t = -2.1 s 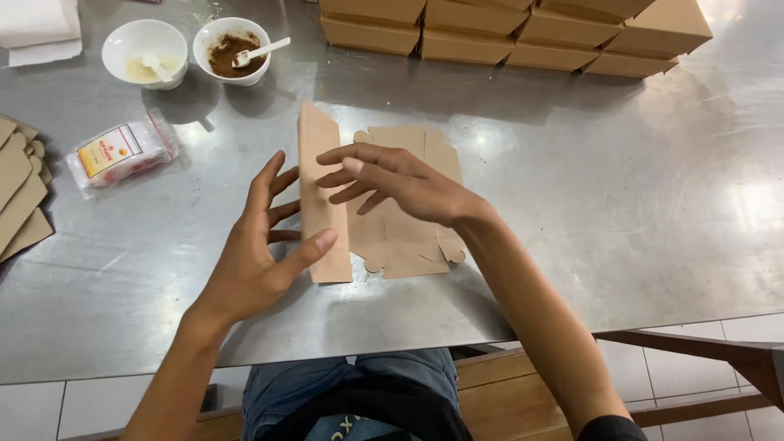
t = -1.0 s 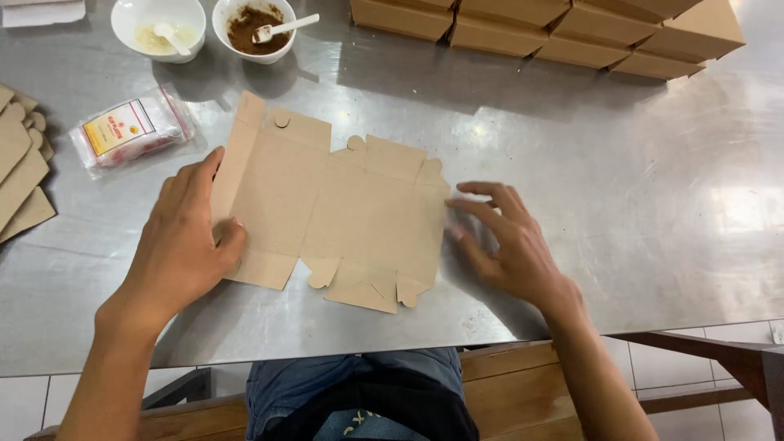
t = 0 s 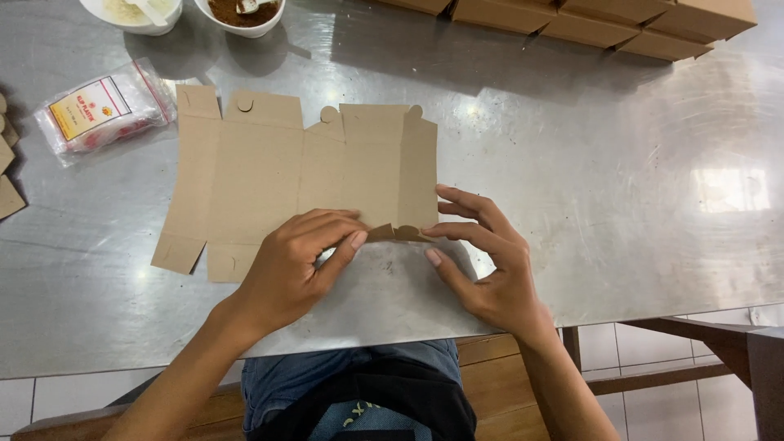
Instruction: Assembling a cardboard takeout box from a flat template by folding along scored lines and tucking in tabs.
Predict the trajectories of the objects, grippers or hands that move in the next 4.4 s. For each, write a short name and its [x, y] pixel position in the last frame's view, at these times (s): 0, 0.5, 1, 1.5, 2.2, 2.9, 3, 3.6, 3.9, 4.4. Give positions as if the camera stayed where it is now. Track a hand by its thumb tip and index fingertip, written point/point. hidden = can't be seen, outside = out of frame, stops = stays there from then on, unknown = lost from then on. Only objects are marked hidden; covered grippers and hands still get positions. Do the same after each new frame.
brown cardboard takeout box template: [304, 184] [293, 182] [289, 178] [285, 178] [283, 179] [300, 183] [302, 185] [376, 193] [372, 199] [326, 174]
left hand: [364, 239]/[375, 240] [357, 213]/[369, 224] [364, 219]/[373, 231] [367, 224]/[380, 216] [368, 227]/[373, 225] [396, 266]/[389, 250] [402, 248]/[392, 210] [439, 88]/[423, 112] [415, 129]/[404, 128] [386, 204]/[345, 198]
right hand: [436, 246]/[427, 231] [408, 240]/[412, 241] [390, 229]/[399, 230] [387, 222]/[391, 220] [385, 229]/[383, 201] [418, 151]/[422, 119] [420, 153]/[419, 118] [468, 171]/[464, 102] [471, 177]/[468, 101] [442, 166]/[408, 156]

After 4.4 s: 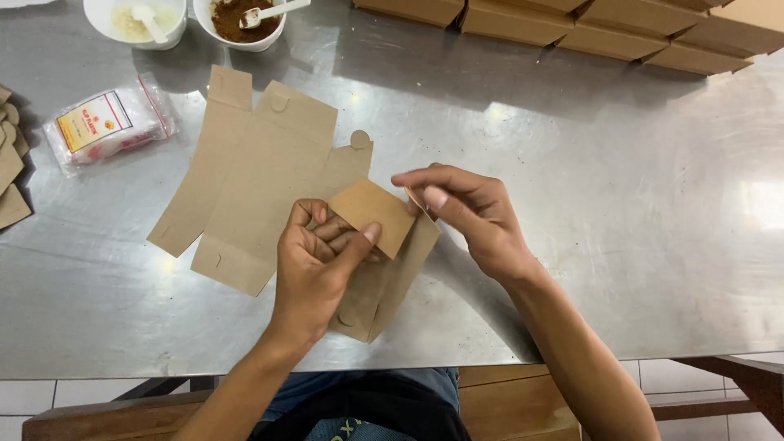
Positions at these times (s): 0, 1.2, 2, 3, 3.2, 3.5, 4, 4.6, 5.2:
brown cardboard takeout box template: [312, 196] [341, 202] [323, 189] [303, 163] [326, 176] [322, 141] [328, 145] [331, 144] [324, 143]
left hand: [375, 228]/[334, 220] [410, 250]/[407, 227] [390, 233]/[383, 199] [409, 331]/[401, 218] [402, 293]/[401, 231] [376, 173]/[384, 166] [355, 145]/[372, 140] [368, 170]/[370, 159] [376, 171]/[375, 149]
right hand: [432, 194]/[400, 179] [447, 222]/[445, 209] [403, 257]/[426, 167] [420, 174]/[456, 178] [419, 110]/[446, 167] [461, 104]/[450, 99] [383, 180]/[389, 168] [399, 157]/[409, 161] [396, 157]/[390, 144]

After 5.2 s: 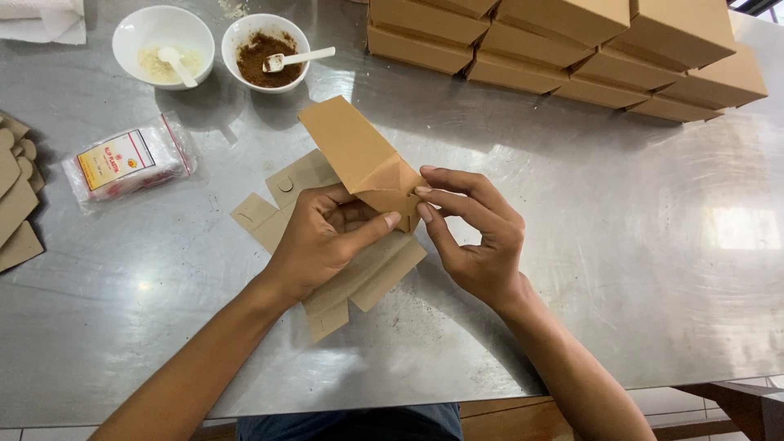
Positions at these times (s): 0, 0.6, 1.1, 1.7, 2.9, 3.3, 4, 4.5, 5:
brown cardboard takeout box template: [355, 190] [356, 187] [346, 197] [379, 199] [445, 162] [463, 185] [419, 209] [399, 183] [394, 184]
left hand: [405, 218]/[401, 195] [403, 213]/[399, 206] [402, 209]/[393, 203] [403, 188]/[415, 200] [372, 251]/[444, 229] [514, 252]/[507, 210] [478, 241]/[470, 201] [446, 198]/[440, 176] [443, 201]/[438, 169]
right hand: [421, 204]/[418, 193] [444, 193]/[426, 173] [423, 206]/[402, 183] [422, 219]/[425, 161] [534, 151]/[505, 116] [538, 192]/[491, 148] [574, 228]/[476, 176] [490, 199]/[477, 200] [479, 185]/[479, 186]

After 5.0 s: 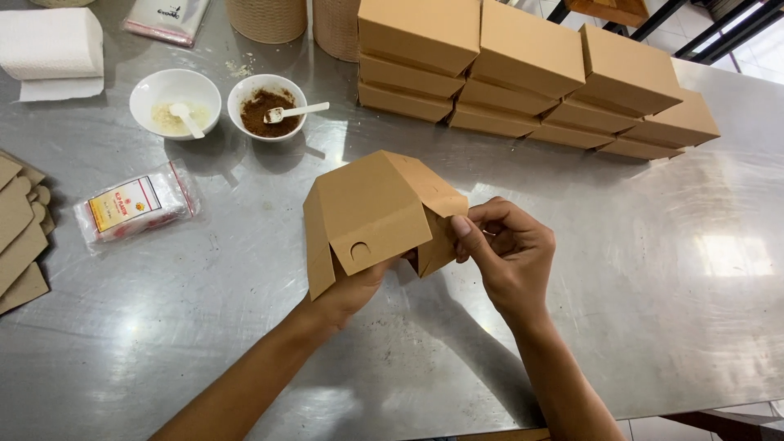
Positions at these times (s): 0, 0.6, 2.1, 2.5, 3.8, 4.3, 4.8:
brown cardboard takeout box template: [380, 218] [381, 211] [375, 209] [371, 203] [377, 219] [342, 190] [369, 189]
left hand: [424, 233]/[419, 204] [430, 226]/[417, 203] [429, 225]/[407, 201] [414, 216]/[400, 178] [424, 242]/[418, 211] [335, 209]/[329, 201] [404, 251]/[396, 227]
right hand: [458, 218]/[458, 219] [457, 214]/[463, 215] [442, 220]/[448, 218] [388, 283]/[451, 171] [387, 277]/[451, 192] outside unknown

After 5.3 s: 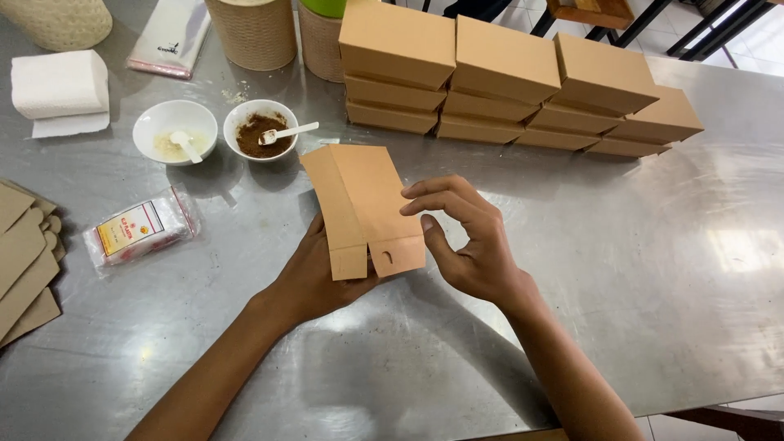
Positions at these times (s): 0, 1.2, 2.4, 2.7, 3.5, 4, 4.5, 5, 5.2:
brown cardboard takeout box template: [364, 211] [356, 191] [338, 180] [337, 180] [332, 183] [332, 192] [339, 196] [345, 194] [364, 205]
left hand: [392, 274]/[390, 211] [309, 220]/[340, 235] [376, 241]/[374, 233] [376, 241]/[371, 234] [382, 247]/[375, 240] [381, 245]/[373, 242] [384, 246]/[377, 247] [380, 247]/[373, 247] [337, 215]/[317, 206]
right hand: [428, 219]/[404, 215] [415, 230]/[410, 224] [392, 236]/[392, 230] [394, 233]/[394, 227] [384, 240]/[388, 233] [383, 247]/[385, 234] [376, 252]/[393, 235] [381, 250]/[398, 211] [417, 227]/[429, 186]

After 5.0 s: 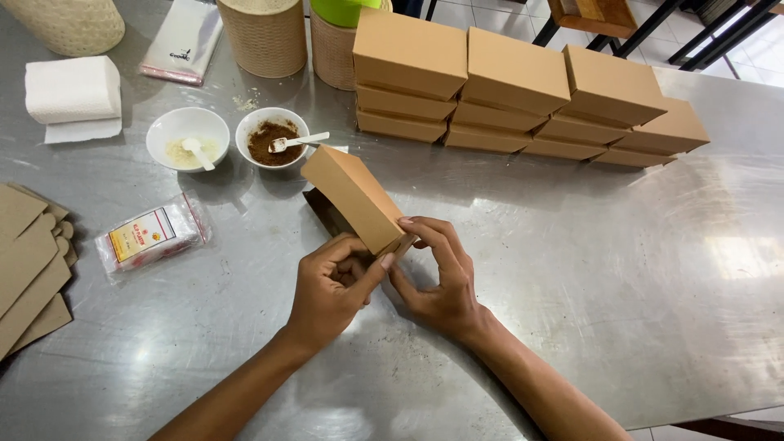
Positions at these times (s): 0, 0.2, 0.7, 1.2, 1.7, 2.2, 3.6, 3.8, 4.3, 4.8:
brown cardboard takeout box template: [355, 203] [374, 215] [390, 222] [414, 230] [423, 215] [434, 220] [434, 224] [432, 233] [378, 232] [365, 243]
left hand: [389, 257]/[382, 256] [348, 225]/[327, 215] [320, 222]/[333, 193] [359, 252]/[367, 203] [383, 250]/[373, 245] [389, 259]/[387, 245] [391, 258]/[381, 241] [377, 247]/[364, 240] [305, 214]/[303, 203] [312, 214]/[305, 210]
right hand: [389, 259]/[407, 221] [426, 237]/[438, 197] [443, 227]/[466, 190] [384, 272]/[388, 274] [405, 245]/[408, 245] [398, 254]/[400, 256] [394, 257]/[396, 257] [385, 264]/[382, 259] [359, 304]/[347, 289] [410, 264]/[424, 223]

